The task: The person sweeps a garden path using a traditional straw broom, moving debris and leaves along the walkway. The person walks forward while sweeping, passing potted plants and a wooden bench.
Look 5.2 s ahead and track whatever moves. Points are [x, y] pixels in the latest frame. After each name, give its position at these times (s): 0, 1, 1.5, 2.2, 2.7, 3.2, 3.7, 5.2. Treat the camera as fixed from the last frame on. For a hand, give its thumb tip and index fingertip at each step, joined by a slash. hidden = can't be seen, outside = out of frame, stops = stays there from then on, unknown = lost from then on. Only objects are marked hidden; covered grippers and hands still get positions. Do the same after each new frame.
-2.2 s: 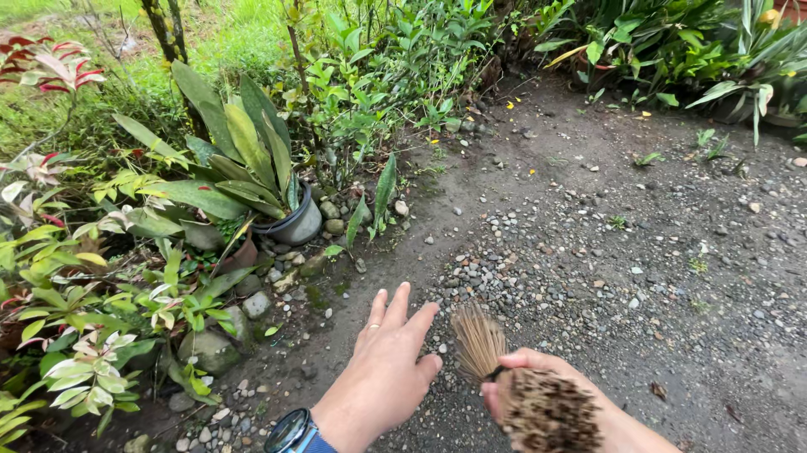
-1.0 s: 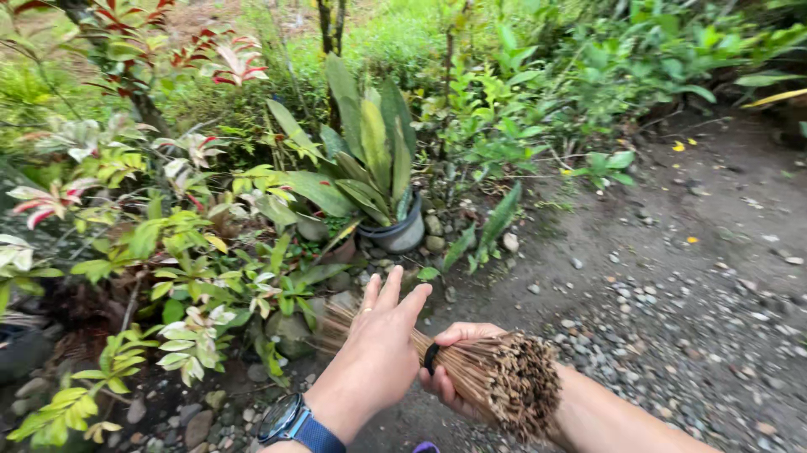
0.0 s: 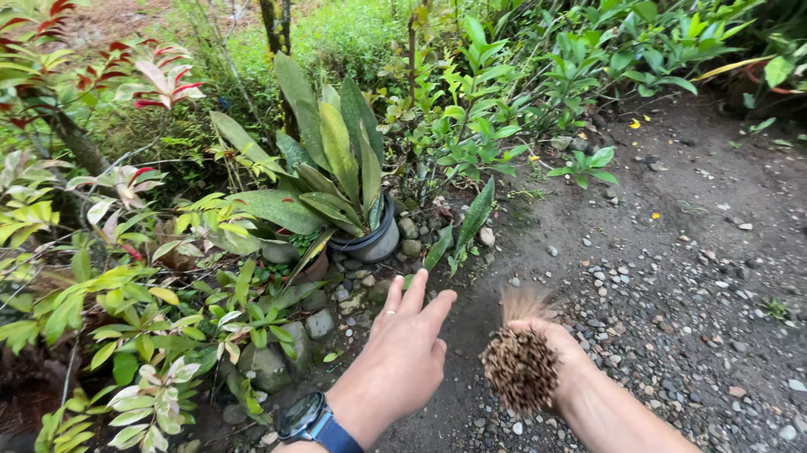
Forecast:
straw broom: [522, 352] [711, 452] [711, 440] [765, 426] [695, 402] [746, 389] [779, 340] [745, 271]
left hand: [434, 345]/[449, 288] [632, 397]/[642, 330] [692, 392]/[694, 324] [724, 381]/[722, 316] [687, 333]/[699, 283] [699, 304]/[714, 256] [731, 267]/[742, 223] [723, 228]/[714, 186]
right hand: [521, 324]/[517, 332] [718, 431]/[704, 445] [705, 409]/[699, 421] [770, 392]/[754, 396] [669, 352]/[646, 362] [731, 360]/[714, 373] [788, 331]/[767, 324] [731, 244]/[720, 255]

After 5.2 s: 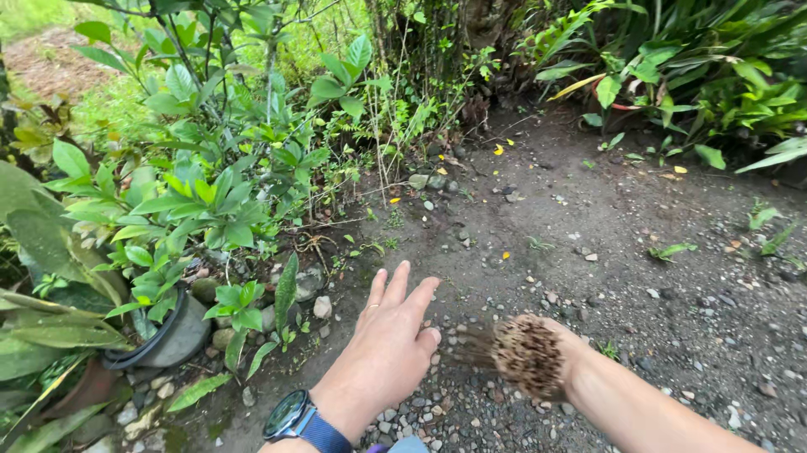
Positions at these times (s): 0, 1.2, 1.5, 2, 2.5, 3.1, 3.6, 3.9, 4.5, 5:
straw broom: [517, 352] [436, 234] [437, 212] [439, 202] [467, 203] [484, 187] [487, 199] [505, 204] [538, 215] [567, 192]
left hand: [429, 335]/[432, 274] [403, 181]/[388, 169] [411, 158]/[392, 163] [410, 158]/[390, 163] [431, 183]/[416, 164] [445, 176]/[433, 154] [443, 179]/[432, 156] [457, 172]/[450, 149] [493, 158]/[487, 133] [516, 151]/[511, 126]
right hand: [508, 318]/[491, 335] [425, 219]/[423, 226] [421, 199]/[416, 208] [430, 193]/[427, 202] [463, 193]/[458, 201] [477, 177]/[476, 188] [481, 191]/[482, 195] [498, 192]/[496, 199] [532, 199]/[531, 202] [558, 174]/[556, 182]

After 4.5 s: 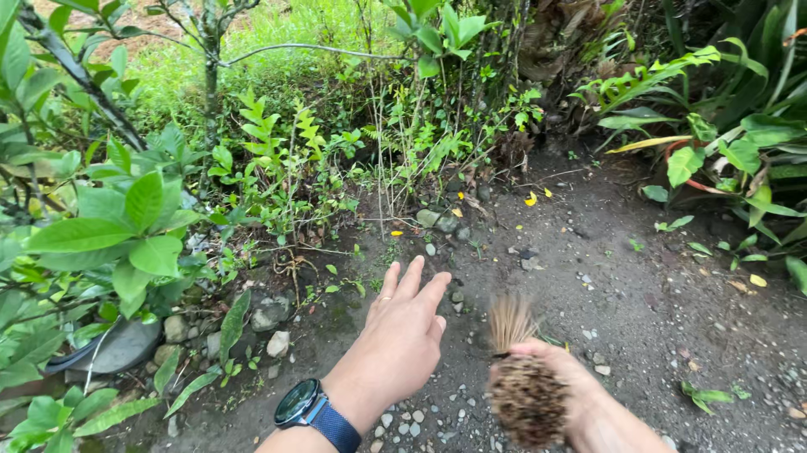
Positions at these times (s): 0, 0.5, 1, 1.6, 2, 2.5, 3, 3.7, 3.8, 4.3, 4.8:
straw broom: [521, 377] [567, 370] [616, 343] [486, 317] [470, 312] [510, 301] [517, 295] [584, 299] [591, 301] [631, 319] [566, 246]
left hand: [435, 323]/[444, 270] [474, 323]/[484, 270] [510, 305]/[521, 256] [455, 261]/[462, 220] [435, 247]/[441, 209] [460, 236]/[468, 197] [470, 238]/[479, 201] [510, 245]/[524, 210] [519, 249]/[534, 213] [555, 254]/[566, 219] [512, 236]/[518, 201]
right hand: [519, 348]/[515, 353] [562, 335]/[555, 347] [636, 321]/[602, 316] [467, 291]/[459, 307] [463, 292]/[465, 304] [506, 276]/[504, 282] [517, 268]/[513, 277] [602, 278]/[586, 276] [607, 283]/[587, 277] [637, 298]/[620, 292] [549, 218]/[541, 232]

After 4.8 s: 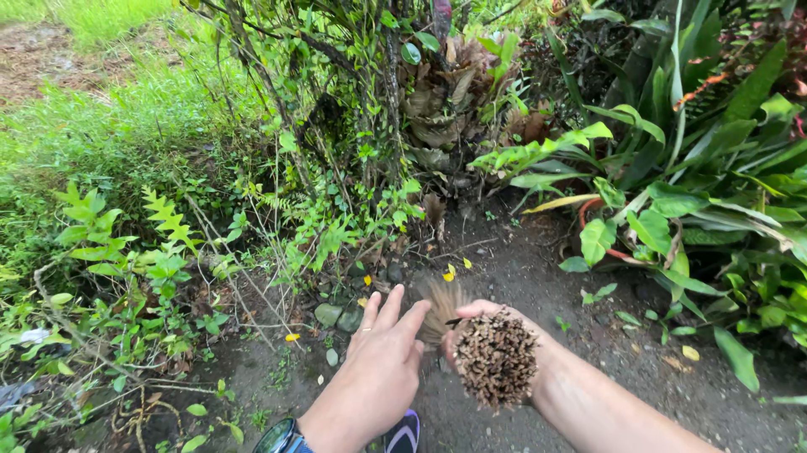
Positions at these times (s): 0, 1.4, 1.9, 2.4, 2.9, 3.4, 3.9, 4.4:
straw broom: [482, 346] [404, 318] [391, 313] [384, 316] [386, 320] [396, 316] [430, 318] [447, 304]
left hand: [416, 349]/[422, 299] [337, 265]/[341, 228] [317, 272]/[313, 237] [310, 280]/[310, 244] [309, 284]/[308, 248] [311, 284]/[310, 248] [348, 287]/[350, 245] [389, 278]/[396, 240]
right hand: [462, 310]/[452, 333] [387, 294]/[379, 311] [379, 291]/[375, 305] [369, 296]/[368, 314] [370, 299]/[370, 311] [387, 296]/[383, 313] [421, 294]/[417, 309] [453, 272]/[440, 281]

